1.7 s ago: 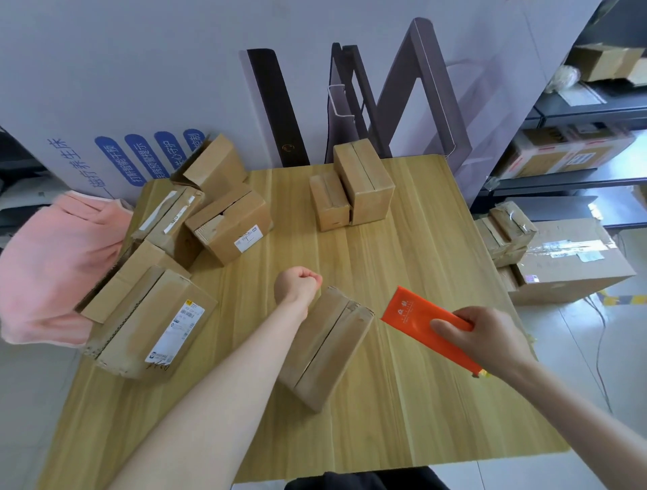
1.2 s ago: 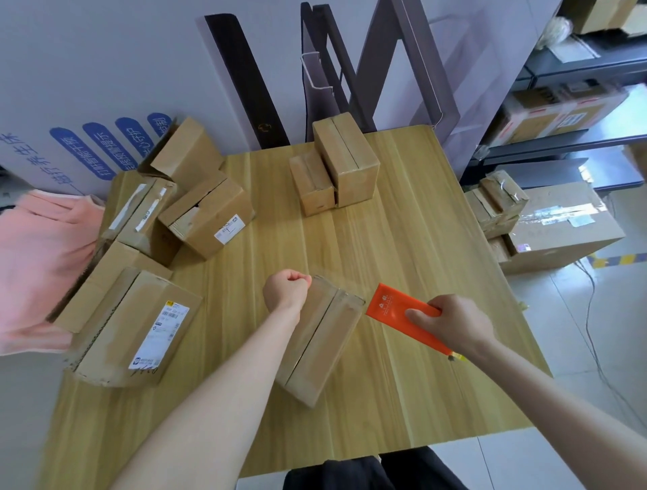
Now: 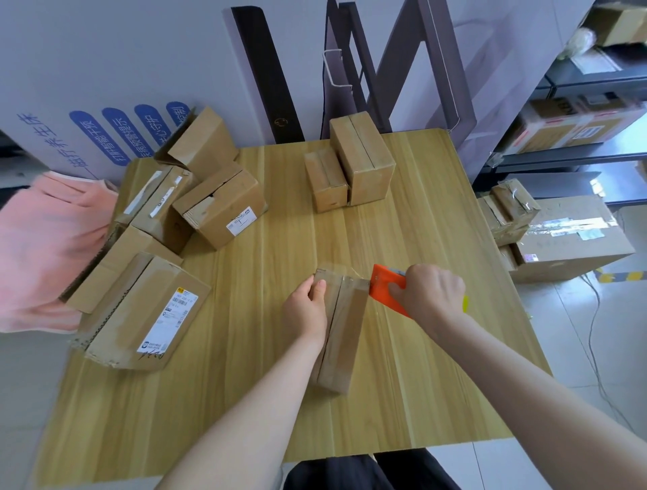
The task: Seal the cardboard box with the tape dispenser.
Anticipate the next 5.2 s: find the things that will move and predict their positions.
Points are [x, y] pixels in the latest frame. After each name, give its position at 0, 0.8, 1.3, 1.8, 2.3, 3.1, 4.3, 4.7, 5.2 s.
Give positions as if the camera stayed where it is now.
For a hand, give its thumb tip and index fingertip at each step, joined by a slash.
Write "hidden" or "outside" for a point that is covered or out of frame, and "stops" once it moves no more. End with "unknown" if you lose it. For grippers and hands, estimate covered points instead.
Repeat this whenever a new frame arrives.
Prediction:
long plain cardboard box: [340, 330] [368, 337] [371, 340] [366, 336] [364, 334] stops
left hand: [318, 280]/[310, 276] [321, 302]/[327, 292] [344, 282]/[355, 272] [348, 281]/[361, 282] [334, 287]/[328, 281] [322, 292]/[320, 285] [327, 298]/[313, 290] [325, 295]/[309, 290] [322, 296]/[325, 302]
right hand: [395, 277]/[411, 286] [408, 271]/[402, 301] [411, 274]/[404, 302] [411, 274]/[401, 303] [408, 274]/[399, 302] [404, 275]/[397, 301] [406, 276]/[400, 304] [406, 275]/[398, 301] [399, 278]/[394, 304]

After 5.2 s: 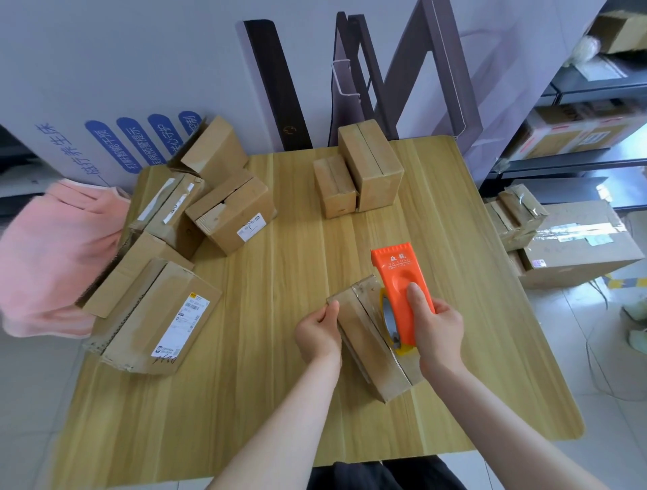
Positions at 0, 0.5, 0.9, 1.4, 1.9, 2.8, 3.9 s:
orange tape dispenser: [400, 295] [467, 292] [458, 296] [402, 289] [387, 285] [431, 360] [407, 336]
long plain cardboard box: [372, 339] [382, 338] [361, 334] [323, 359] [323, 359] [323, 359] [328, 352]
left hand: [333, 302]/[336, 307] [326, 274]/[331, 267] [386, 317]/[361, 303] [331, 234]/[345, 248] [344, 246]/[339, 247] [331, 287]/[332, 287] [338, 286]/[327, 302]
right hand: [412, 284]/[407, 309] [486, 281]/[477, 309] [475, 283]/[470, 313] [410, 284]/[410, 294] [395, 286]/[397, 292] [433, 356]/[441, 369] [408, 333]/[429, 335]

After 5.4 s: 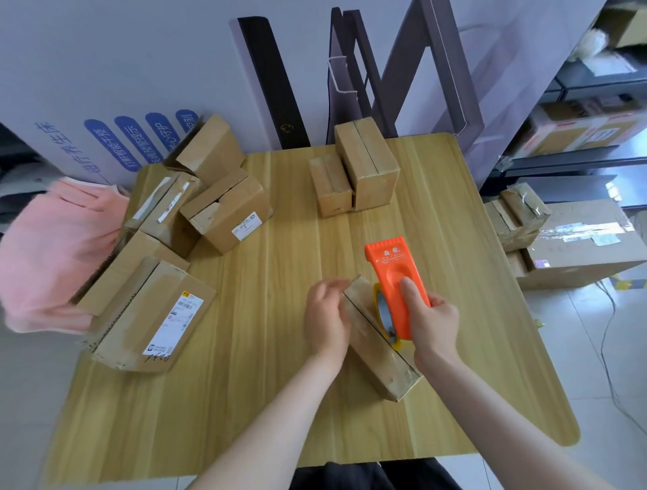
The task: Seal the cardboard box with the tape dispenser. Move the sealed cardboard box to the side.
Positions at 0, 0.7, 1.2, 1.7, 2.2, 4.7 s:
long plain cardboard box: [377, 340] [376, 341] [376, 341] [371, 340] [373, 339] [305, 177]
left hand: [336, 301]/[342, 279] [365, 297]/[358, 294] [350, 303]/[338, 294] [332, 307]/[321, 307] [325, 311]/[293, 308] unknown
right hand: [404, 279]/[403, 304] [421, 279]/[413, 302] [412, 280]/[406, 303] stops

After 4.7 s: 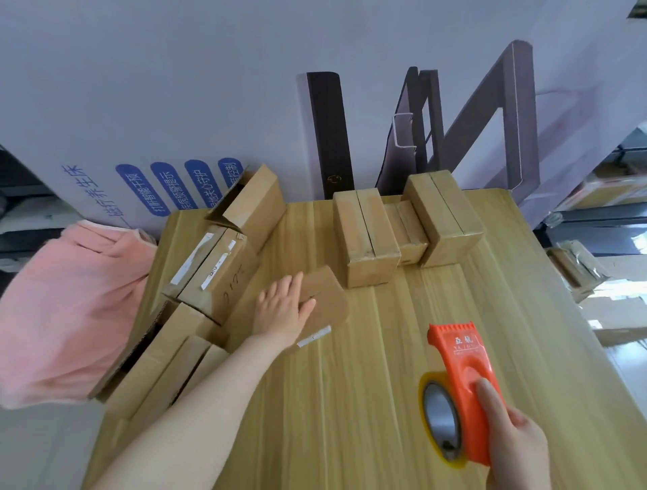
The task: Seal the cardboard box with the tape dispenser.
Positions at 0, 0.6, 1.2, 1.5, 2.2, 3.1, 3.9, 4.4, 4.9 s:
orange tape dispenser: hidden [533, 409] [558, 420] [529, 427] [567, 472] [514, 438] [534, 442] [536, 436] [540, 434]
small cardboard box with white label: hidden [438, 446] [438, 446] [438, 446] [438, 446] [438, 446] [434, 438] [438, 436] [431, 434]

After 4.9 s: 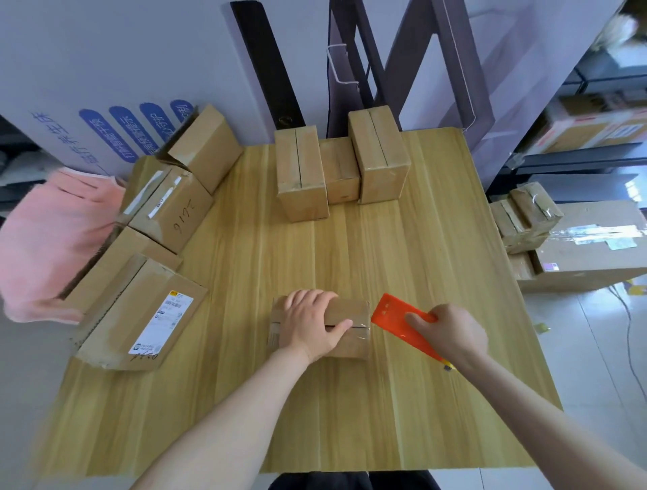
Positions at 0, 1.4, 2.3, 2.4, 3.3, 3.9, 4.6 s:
orange tape dispenser: [409, 326] [350, 314] [423, 347] [423, 347] [378, 331] [373, 319] [389, 306]
small cardboard box with white label: [321, 326] [303, 347] [303, 347] [303, 347] [311, 350] [315, 349] [352, 319]
left hand: [349, 318]/[334, 299] [312, 275]/[310, 276] [290, 278]/[289, 288] [293, 282]/[291, 291] [307, 293]/[302, 278] [311, 297]/[302, 281] [317, 306]/[295, 302]
right hand: [413, 313]/[432, 335] [359, 319]/[373, 319] [423, 338]/[441, 353] [422, 337]/[440, 350] [381, 318]/[402, 333] [370, 308]/[378, 318] [404, 294]/[395, 324]

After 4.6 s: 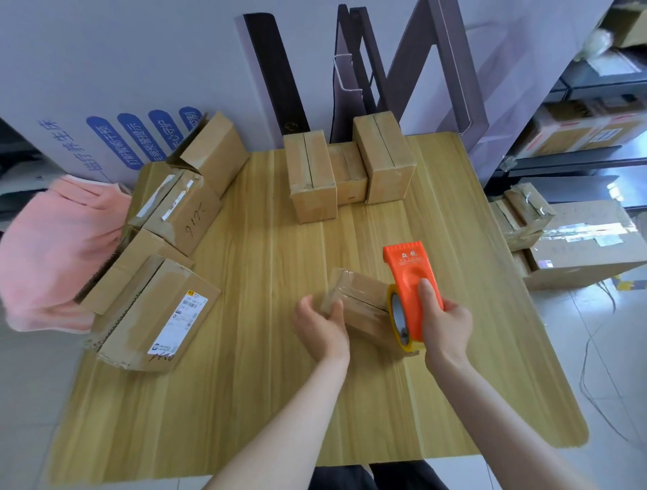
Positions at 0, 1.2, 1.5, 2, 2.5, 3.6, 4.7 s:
orange tape dispenser: [410, 294] [410, 291] [408, 290] [408, 292] [413, 291] [392, 301] [433, 350]
small cardboard box with white label: [370, 311] [373, 311] [371, 311] [367, 311] [381, 316] [334, 348] [334, 348]
left hand: [336, 300]/[313, 297] [350, 294]/[316, 261] [333, 303]/[329, 290] [329, 314]/[322, 313] [362, 281]/[371, 254] [357, 262]/[360, 262] [333, 273]/[343, 264]
right hand: [425, 282]/[418, 310] [423, 277]/[418, 305] [421, 275]/[416, 305] [422, 275]/[416, 304] [428, 277]/[423, 305] [399, 299]/[403, 306] [439, 347]/[442, 359]

